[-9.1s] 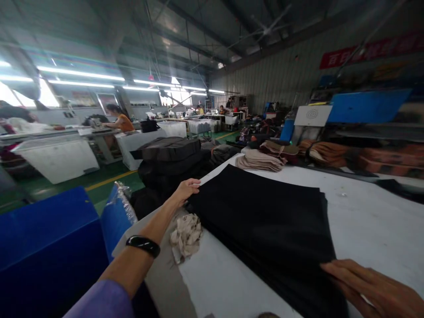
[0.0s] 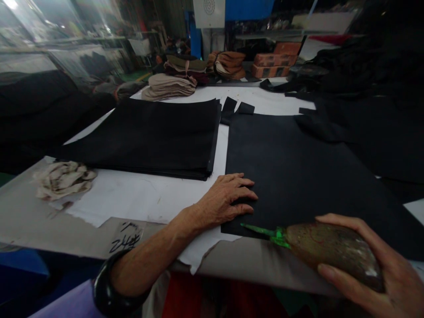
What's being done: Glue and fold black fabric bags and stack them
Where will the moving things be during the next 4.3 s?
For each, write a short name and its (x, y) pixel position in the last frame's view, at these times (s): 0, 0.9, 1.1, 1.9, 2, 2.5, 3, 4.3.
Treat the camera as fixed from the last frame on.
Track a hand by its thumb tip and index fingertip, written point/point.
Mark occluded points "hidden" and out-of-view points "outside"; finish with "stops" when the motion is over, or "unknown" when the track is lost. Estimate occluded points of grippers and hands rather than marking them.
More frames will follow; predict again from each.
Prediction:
glue bottle with green nozzle: (328, 250) (350, 254) (356, 256) (351, 257) (338, 254) (358, 256) (371, 261) outside
black fabric bag with straps: (301, 175) (306, 178) (307, 179) (306, 178) (305, 178) (305, 177) (306, 178) (286, 180)
left hand: (253, 213)/(257, 200) (253, 211)/(256, 199) (253, 211)/(256, 199) (253, 212)/(256, 200) (254, 211)/(257, 200) (253, 211)/(256, 199) (252, 210)/(256, 199) (353, 272)/(358, 247)
right hand: (319, 258)/(319, 224) (341, 263)/(341, 228) (350, 258)/(348, 227) (347, 265)/(344, 229) (335, 260)/(333, 225) (347, 262)/(346, 228) (364, 262)/(359, 233) outside

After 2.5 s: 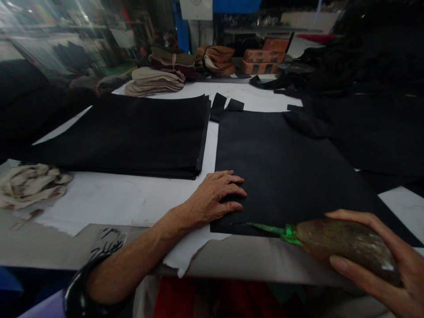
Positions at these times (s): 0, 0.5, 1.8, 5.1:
glue bottle with green nozzle: (339, 246) (350, 251) outside hidden
black fabric bag with straps: (291, 173) (293, 174) (281, 176) (269, 177)
left hand: (242, 209)/(245, 196) (241, 208)/(245, 196) (334, 262)/(339, 237) (365, 289)/(337, 231)
right hand: (329, 253)/(329, 220) (344, 252)/(340, 224) outside unknown

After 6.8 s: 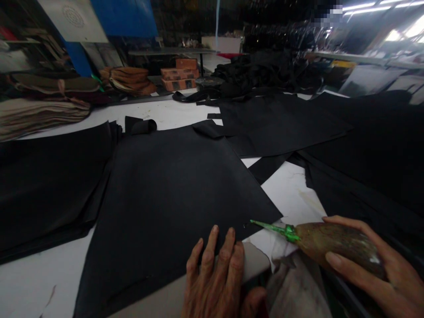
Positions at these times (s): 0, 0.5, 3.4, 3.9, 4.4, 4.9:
glue bottle with green nozzle: (333, 246) (343, 248) outside stops
black fabric bag with straps: (176, 201) (176, 200) (179, 214) stops
black fabric strap: (208, 129) (208, 129) (207, 127) (235, 99) (211, 177) (226, 244)
right hand: (328, 249)/(329, 224) (338, 245)/(338, 225) (228, 131)/(228, 129) (253, 112)/(242, 112) (224, 195)/(216, 197) (261, 190)/(254, 180)

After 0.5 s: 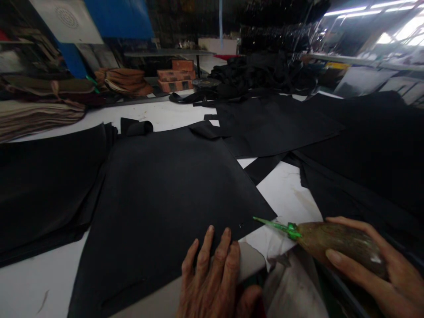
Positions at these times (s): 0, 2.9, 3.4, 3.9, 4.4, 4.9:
glue bottle with green nozzle: (336, 246) outside stops
black fabric bag with straps: (171, 201) (174, 215) stops
black fabric strap: (205, 130) (203, 129) (227, 102) (202, 178) (219, 245) (247, 237)
right hand: (331, 243)/(331, 223) (225, 132)/(224, 130) (247, 113)/(237, 114) (218, 196)/(211, 198) (255, 191)/(250, 180) (248, 221)/(242, 191)

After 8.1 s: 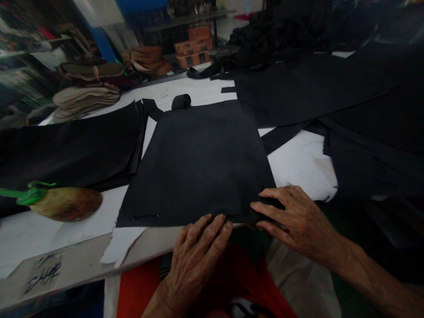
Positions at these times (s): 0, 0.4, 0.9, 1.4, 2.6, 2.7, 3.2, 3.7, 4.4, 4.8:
black fabric bag with straps: (199, 162) (199, 161) (198, 161) (197, 161) (198, 162) (199, 163) (201, 165) (199, 172) (194, 165) (195, 163)
left hand: (218, 244)/(233, 227) (218, 245)/(232, 227) (222, 244)/(232, 229) (227, 241)/(232, 225) (237, 233)/(241, 212) (237, 233)/(241, 212) (236, 229)/(235, 220) (132, 244)/(146, 236) (216, 248)/(222, 228) (222, 244)/(227, 227)
right hand: (262, 220)/(252, 205) (261, 222)/(251, 207) (256, 225)/(247, 209) (252, 226)/(246, 207) (280, 235)/(273, 207) (272, 232)/(263, 208) (272, 221)/(262, 208) unknown

